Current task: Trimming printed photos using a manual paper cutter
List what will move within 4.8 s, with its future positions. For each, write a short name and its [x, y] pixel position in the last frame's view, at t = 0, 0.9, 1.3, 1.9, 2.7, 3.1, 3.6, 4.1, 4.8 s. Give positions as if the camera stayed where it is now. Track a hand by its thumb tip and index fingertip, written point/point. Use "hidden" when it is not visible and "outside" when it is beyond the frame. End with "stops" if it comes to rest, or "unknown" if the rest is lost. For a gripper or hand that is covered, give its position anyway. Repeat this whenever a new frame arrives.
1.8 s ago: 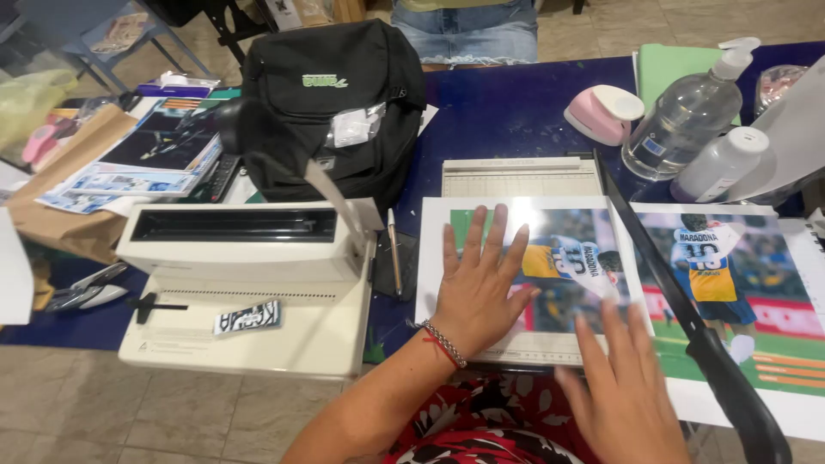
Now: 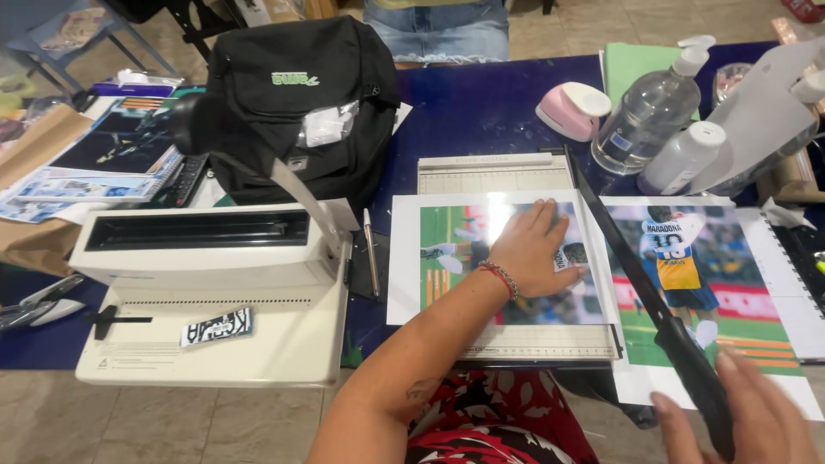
paper cutter blade arm with black handle: [655, 307] [644, 302] [645, 300] [644, 299] [645, 301] [644, 301] [644, 301] [643, 302] [633, 311]
left hand: [584, 271]/[566, 217] [582, 266]/[566, 214] [582, 265]/[567, 213] [582, 266]/[566, 213] [580, 266]/[566, 214] [580, 265]/[566, 213] [580, 265]/[566, 212] [581, 266]/[566, 212] [590, 290]/[572, 207]
right hand: [654, 399]/[721, 361] [674, 381]/[696, 367] [677, 382]/[702, 370] [677, 383]/[701, 369] [674, 383]/[696, 369] [675, 384]/[696, 370] [676, 384]/[698, 368] [674, 381]/[695, 368] [654, 398]/[675, 386]

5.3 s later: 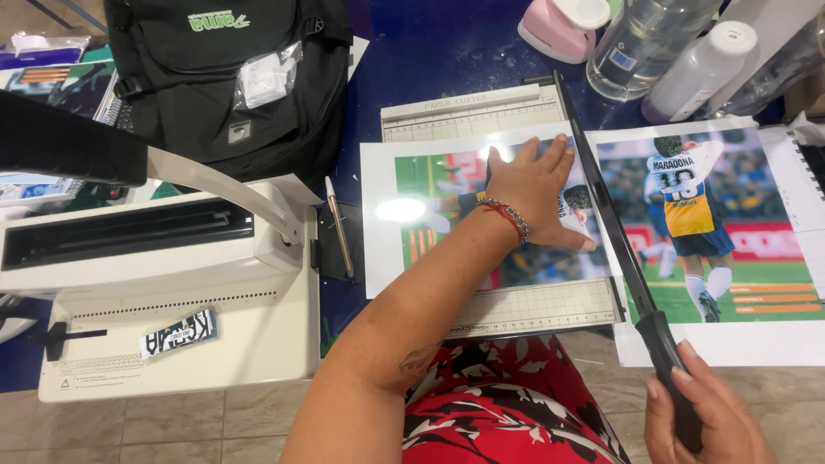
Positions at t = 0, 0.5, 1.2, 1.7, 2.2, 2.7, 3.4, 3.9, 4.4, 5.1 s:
printed soccer player photo: [482, 209] [480, 209] [479, 212] [485, 214] [464, 247] [500, 250] [506, 217] [510, 208] stops
paper cutter blade arm with black handle: [634, 277] [628, 280] [623, 278] [687, 236] [706, 247] [700, 239] [692, 244] [675, 251] [668, 256] [666, 258]
left hand: [596, 251]/[572, 151] [596, 252]/[572, 153] [595, 250]/[572, 150] [572, 219]/[548, 165] [484, 265]/[469, 239] [519, 299]/[517, 243] [570, 271]/[560, 202] [576, 258]/[564, 193] [576, 252]/[565, 189] [577, 250]/[564, 188]
right hand: [655, 379]/[675, 374] [646, 380]/[664, 380] [641, 388]/[659, 373] [745, 326]/[777, 278] [741, 309]/[805, 274] [750, 310]/[811, 275] [738, 325]/[786, 286] [716, 352]/[767, 332] [711, 357]/[759, 344] [706, 360]/[754, 348]

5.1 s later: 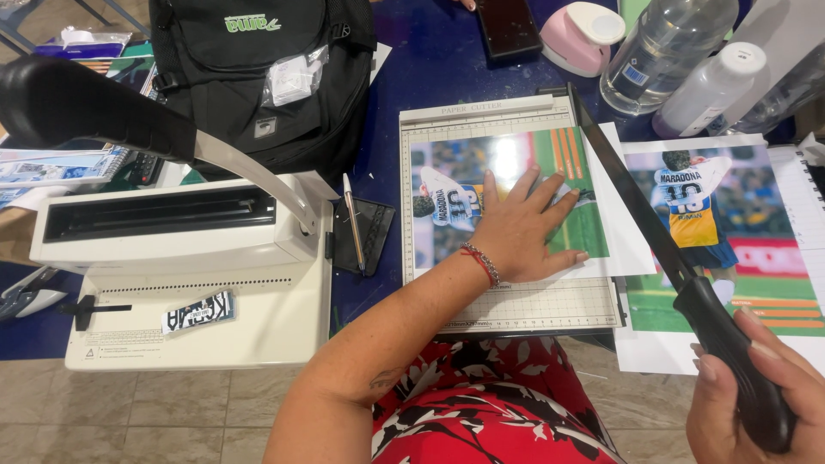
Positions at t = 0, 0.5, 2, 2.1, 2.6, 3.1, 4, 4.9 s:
paper cutter blade arm with black handle: [673, 263] [671, 264] [669, 265] [670, 266] [669, 266] [669, 267] [644, 283] [626, 277]
right hand: [708, 363]/[756, 353] [707, 364]/[750, 355] [701, 363]/[747, 359] [700, 362]/[746, 358] [697, 361]/[745, 356] [697, 363]/[743, 360] [659, 375]/[692, 379] [641, 382]/[665, 389]

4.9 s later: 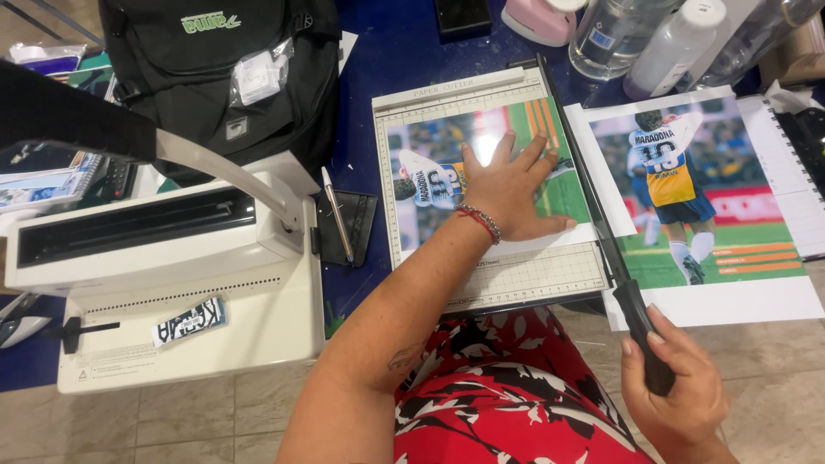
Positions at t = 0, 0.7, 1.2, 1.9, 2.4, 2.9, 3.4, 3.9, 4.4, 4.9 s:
paper cutter blade arm with black handle: [606, 238] [627, 234] [624, 234] [619, 239] [618, 239] [617, 240] [618, 242] [620, 242] [621, 244] [612, 237]
right hand: [629, 338]/[651, 342] [656, 315]/[683, 315] [654, 316]/[679, 316] [646, 320]/[666, 315] [644, 322]/[664, 317] [648, 321]/[665, 320] [645, 325]/[662, 324] [648, 325]/[667, 325] [646, 328]/[664, 331] [638, 332]/[654, 335]

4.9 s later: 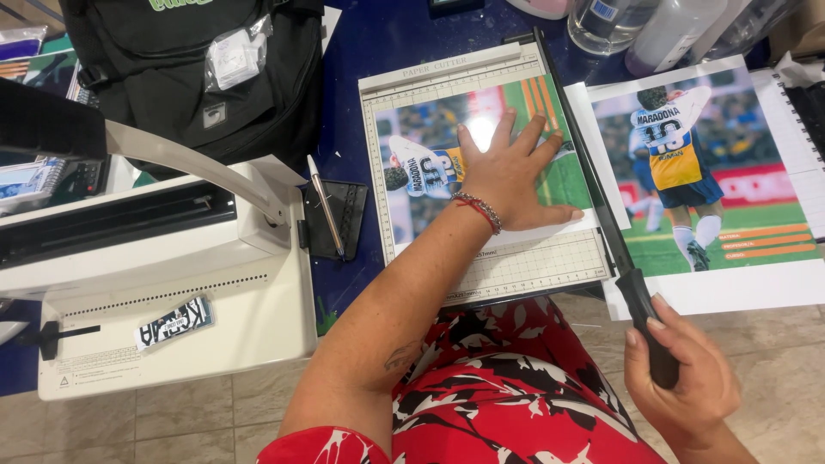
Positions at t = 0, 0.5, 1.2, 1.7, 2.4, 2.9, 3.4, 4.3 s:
printed soccer player photo: [482, 168] [471, 179] [500, 205] [514, 184] [512, 177] stops
paper cutter blade arm with black handle: [610, 226] [645, 222] [661, 188] [656, 198] [653, 207] stops
left hand: [584, 215]/[560, 137] [558, 201]/[531, 137] [555, 192]/[548, 137] [567, 165]/[553, 111] [565, 162]/[551, 107] [565, 161]/[551, 106] [565, 162]/[551, 106] [574, 182]/[551, 104]
right hand: [636, 323]/[653, 327] [675, 310]/[714, 301] [725, 270]/[762, 243] [709, 294]/[742, 274] [703, 302]/[736, 287] stops

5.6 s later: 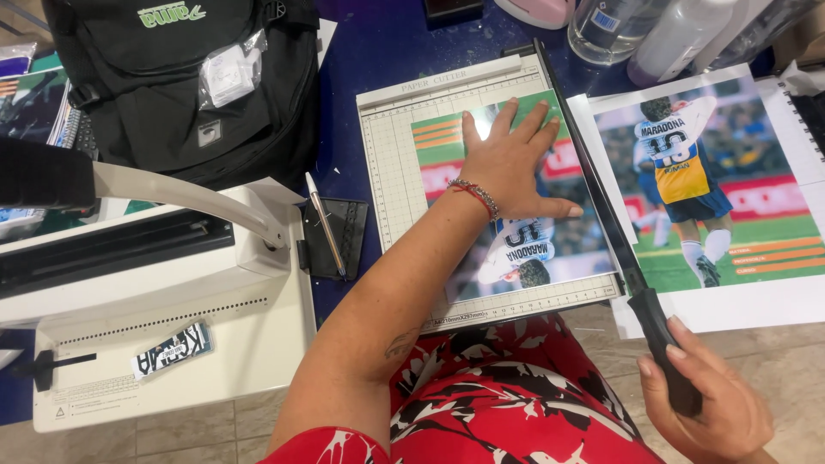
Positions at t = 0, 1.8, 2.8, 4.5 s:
printed soccer player photo: [512, 193] [394, 204] hidden [431, 109]
printed soccer player photo: [705, 196] [715, 175] [436, 212] [478, 195]
paper cutter blade arm with black handle: [623, 247] hidden [596, 230] [660, 230]
left hand: [583, 213]/[556, 121] [423, 225]/[434, 189] [391, 187]/[388, 162] [541, 201]/[532, 115]
right hand: [645, 352]/[674, 346] [775, 316]/[788, 277] [644, 363]/[641, 309] [716, 373]/[784, 340]

